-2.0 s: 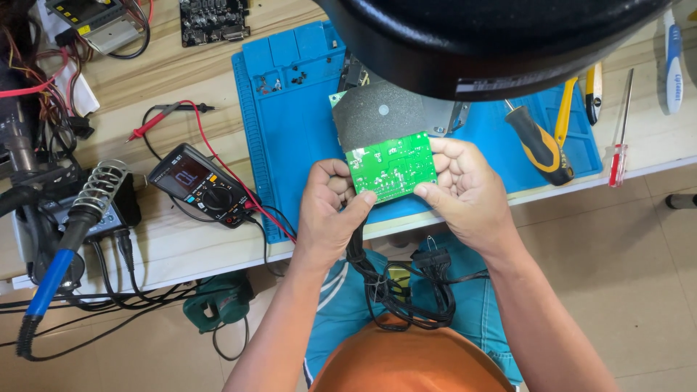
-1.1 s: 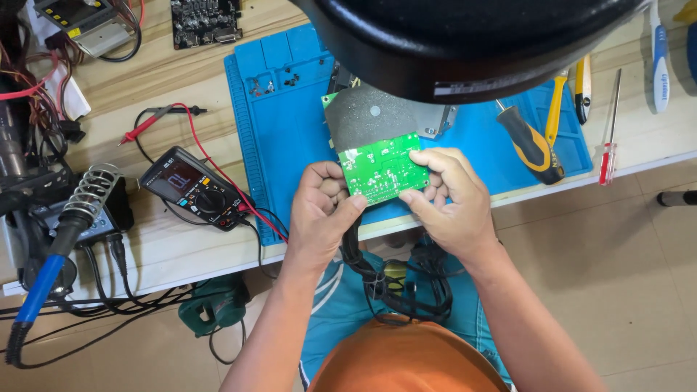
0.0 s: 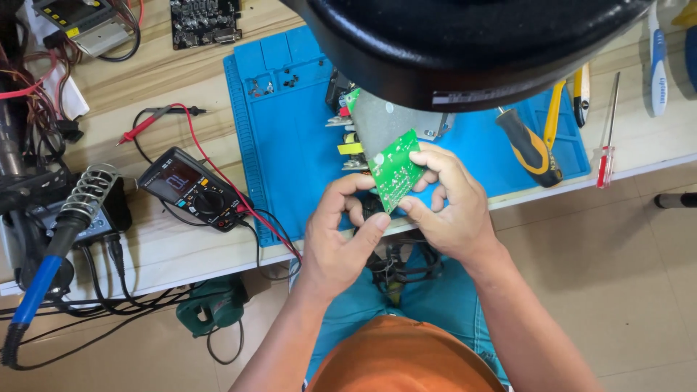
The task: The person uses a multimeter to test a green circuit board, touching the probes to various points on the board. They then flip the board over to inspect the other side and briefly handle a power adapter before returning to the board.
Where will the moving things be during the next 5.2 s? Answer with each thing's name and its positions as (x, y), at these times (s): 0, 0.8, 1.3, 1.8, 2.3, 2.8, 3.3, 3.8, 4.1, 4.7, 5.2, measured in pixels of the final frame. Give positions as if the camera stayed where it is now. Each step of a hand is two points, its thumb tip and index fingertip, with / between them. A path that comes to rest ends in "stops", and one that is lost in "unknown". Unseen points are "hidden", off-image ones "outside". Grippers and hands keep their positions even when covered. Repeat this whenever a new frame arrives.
green circuit board with attached black cables: (378, 144) (448, 123) (475, 122) (478, 120) (473, 120) (473, 119) (468, 123) (465, 131) stops
left hand: (384, 217)/(368, 182) (445, 235)/(444, 189) (460, 230)/(460, 188) (466, 233)/(468, 181) (462, 231)/(466, 174) (462, 234)/(464, 173) (461, 235)/(466, 172) (456, 228)/(474, 180) (449, 225)/(474, 177) (449, 228)/(467, 180) (446, 224)/(465, 178)
right hand: (401, 195)/(414, 156) (489, 164)/(423, 160) (564, 140)/(441, 134) (549, 133)/(440, 122) (544, 132)/(434, 125) (539, 130)/(429, 129) (533, 139)/(429, 134) (537, 132)/(428, 143) (531, 132)/(428, 142) (529, 133)/(433, 143) (526, 130)/(436, 140)

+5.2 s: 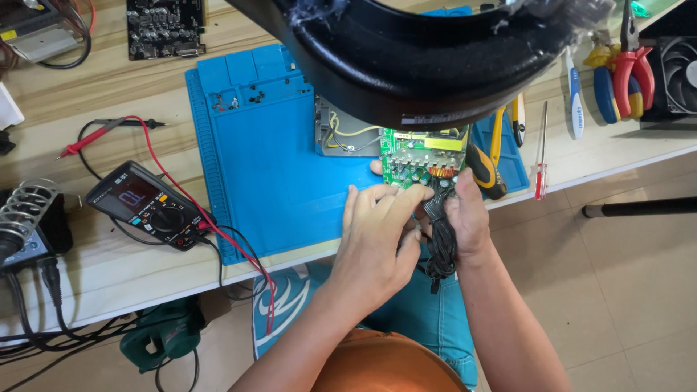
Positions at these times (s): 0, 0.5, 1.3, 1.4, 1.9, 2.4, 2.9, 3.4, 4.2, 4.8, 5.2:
green circuit board with attached black cables: (425, 145) (430, 125) (384, 139) (373, 142) (378, 144) (382, 142) (374, 144) stops
black power cord with plug: hidden hidden hidden hidden hidden hidden hidden hidden (99, 358) (172, 375) outside
left hand: (413, 232)/(429, 189) (386, 266)/(391, 229) (388, 256)/(374, 196) (383, 234)/(374, 196) (362, 196)/(348, 168) (391, 200)/(358, 168) (382, 201)/(352, 167) (325, 321)/(321, 267) (124, 364)/(116, 356) outside/(190, 380) outside
right hand: (479, 145)/(401, 155) (453, 170)/(398, 147) (385, 207)/(373, 169) (365, 211)/(371, 168) (402, 199)/(416, 164) (404, 196)/(405, 168) (401, 200)/(408, 175) (419, 190)/(411, 170) (338, 383)/(332, 374) outside/(307, 391) outside

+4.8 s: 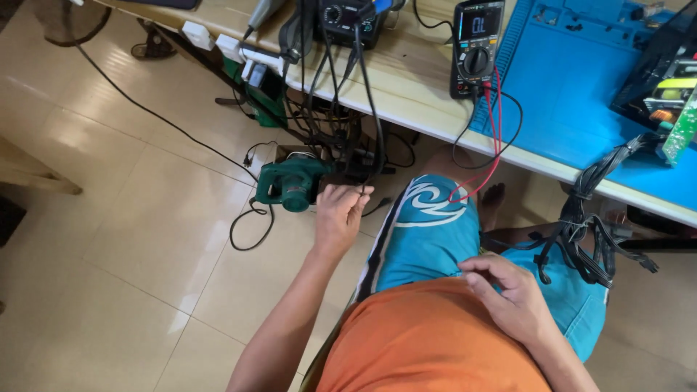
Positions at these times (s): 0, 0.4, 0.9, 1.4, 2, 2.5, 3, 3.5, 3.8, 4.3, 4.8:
blue-handled soldering iron: (378, 8) (378, 8) (378, 8) outside (318, 2) (281, 28) outside hidden hidden hidden hidden
black power cord with plug: (368, 183) (380, 205) (360, 102) hidden hidden hidden hidden hidden (353, 74) (395, 188) (420, 236)
left hand: (364, 196)/(369, 199) (381, 222)/(380, 214) (390, 114)/(338, 70) outside outside (236, 23)/(235, 36) outside (381, 2)/(373, 8) (374, 56)/(348, 24) (406, 191)/(408, 197) (374, 210)/(381, 211)
right hand: (470, 275)/(460, 267) (462, 279)/(452, 272) (464, 276)/(452, 269) (475, 282)/(462, 273) (473, 282)/(460, 273) (470, 282)/(457, 274) (472, 283)/(459, 275) (472, 287)/(461, 279) (472, 284)/(461, 275) (447, 266)/(442, 235) (466, 232)/(445, 233)

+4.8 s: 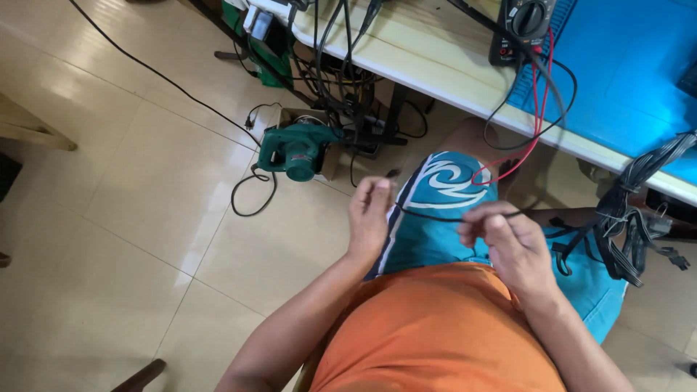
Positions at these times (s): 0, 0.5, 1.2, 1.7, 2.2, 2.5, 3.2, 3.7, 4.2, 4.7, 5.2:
black power cord with plug: (436, 218) (413, 255) (292, 93) (315, 88) (293, 75) hidden hidden hidden hidden hidden hidden
left hand: (386, 187)/(394, 188) (335, 193)/(337, 193) (297, 104)/(293, 100) (315, 100)/(309, 97) (297, 66)/(298, 76) (302, 61)/(299, 67) (279, 64)/(278, 57) (411, 188)/(413, 178) outside outside outside
right hand: (489, 218)/(464, 217) (520, 268)/(494, 284) (446, 248)/(435, 240) (444, 245)/(432, 239) (444, 243)/(432, 238) (447, 243)/(434, 237) (460, 243)/(448, 232) (516, 251)/(500, 241) (519, 249)/(502, 239) (519, 244)/(499, 235) (519, 244)/(497, 234)

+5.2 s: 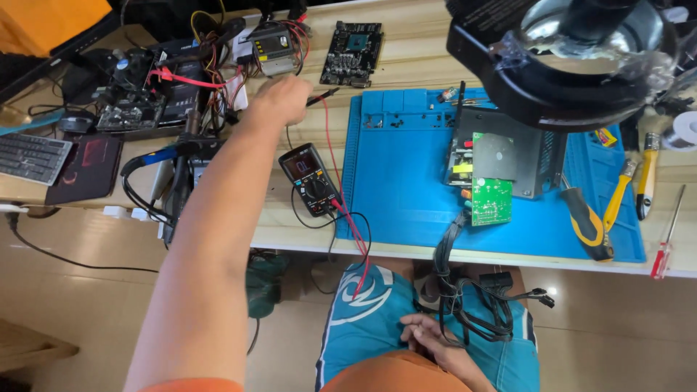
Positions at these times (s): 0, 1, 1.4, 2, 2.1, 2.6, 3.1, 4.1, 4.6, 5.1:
black digital multimeter: (310, 180) (310, 180) (310, 180) (309, 178) (311, 174) (336, 168) (379, 148) (392, 154) stops
red multimeter probe: hidden (395, 346) (427, 335) (433, 344) (434, 346) (439, 353) (490, 356) (521, 369) (512, 371) (508, 366)
black multimeter probe: (319, 98) (389, 253) (425, 331) (466, 350) (462, 353) (436, 363) (456, 356) (483, 361) (476, 355) (473, 350)
left hand: (290, 106)/(297, 107) (378, 349)/(379, 346) (433, 388)/(426, 371) (309, 203)/(273, 184) (305, 192)/(280, 169) (336, 174)/(332, 150) (380, 149)/(371, 130) (442, 179)/(418, 137) (624, 12)/outside (632, 1)/outside
right hand: (416, 327)/(400, 322) (423, 383)/(402, 351) (440, 335)/(418, 324) (458, 360)/(451, 355) (456, 357)/(448, 355) (423, 365)/(422, 366) (449, 356)/(440, 365) (481, 361)/(471, 345) (477, 360)/(468, 342) (474, 357)/(462, 343)

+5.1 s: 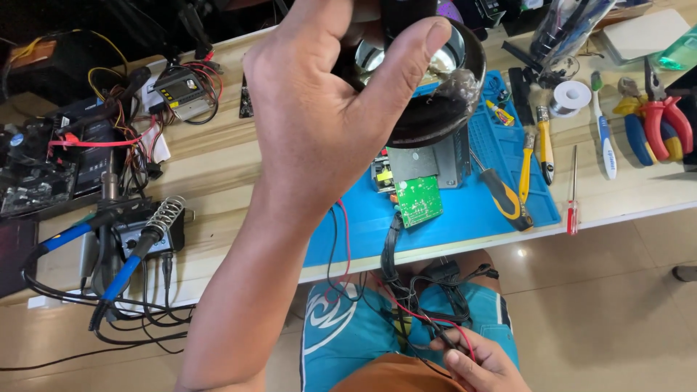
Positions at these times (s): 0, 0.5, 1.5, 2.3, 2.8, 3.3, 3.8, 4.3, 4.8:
red multimeter probe: (472, 355) (470, 355) (467, 362) (464, 382) (493, 353) (499, 287) (456, 201) (450, 191) (442, 203)
black multimeter probe: (446, 342) (445, 340) (444, 341) (441, 317) (365, 298) (373, 224) (379, 225) (377, 234) (377, 243)
left hand: (437, 27)/outside (446, 30)/(398, 12) (451, 41)/(396, 46) (439, 337)/(460, 321) (394, 292)/(395, 274) (405, 237)/(383, 212) (408, 223)/(383, 214) (394, 230)/(384, 225) (386, 247)/(387, 234)
right hand: (448, 350)/(435, 339) (447, 348)/(434, 337) (445, 348)/(430, 342) (454, 342)/(432, 327) (497, 361)/(472, 345) (526, 318)/(501, 283) (457, 227)/(449, 208) (407, 242)/(443, 193) (429, 223)/(443, 196)

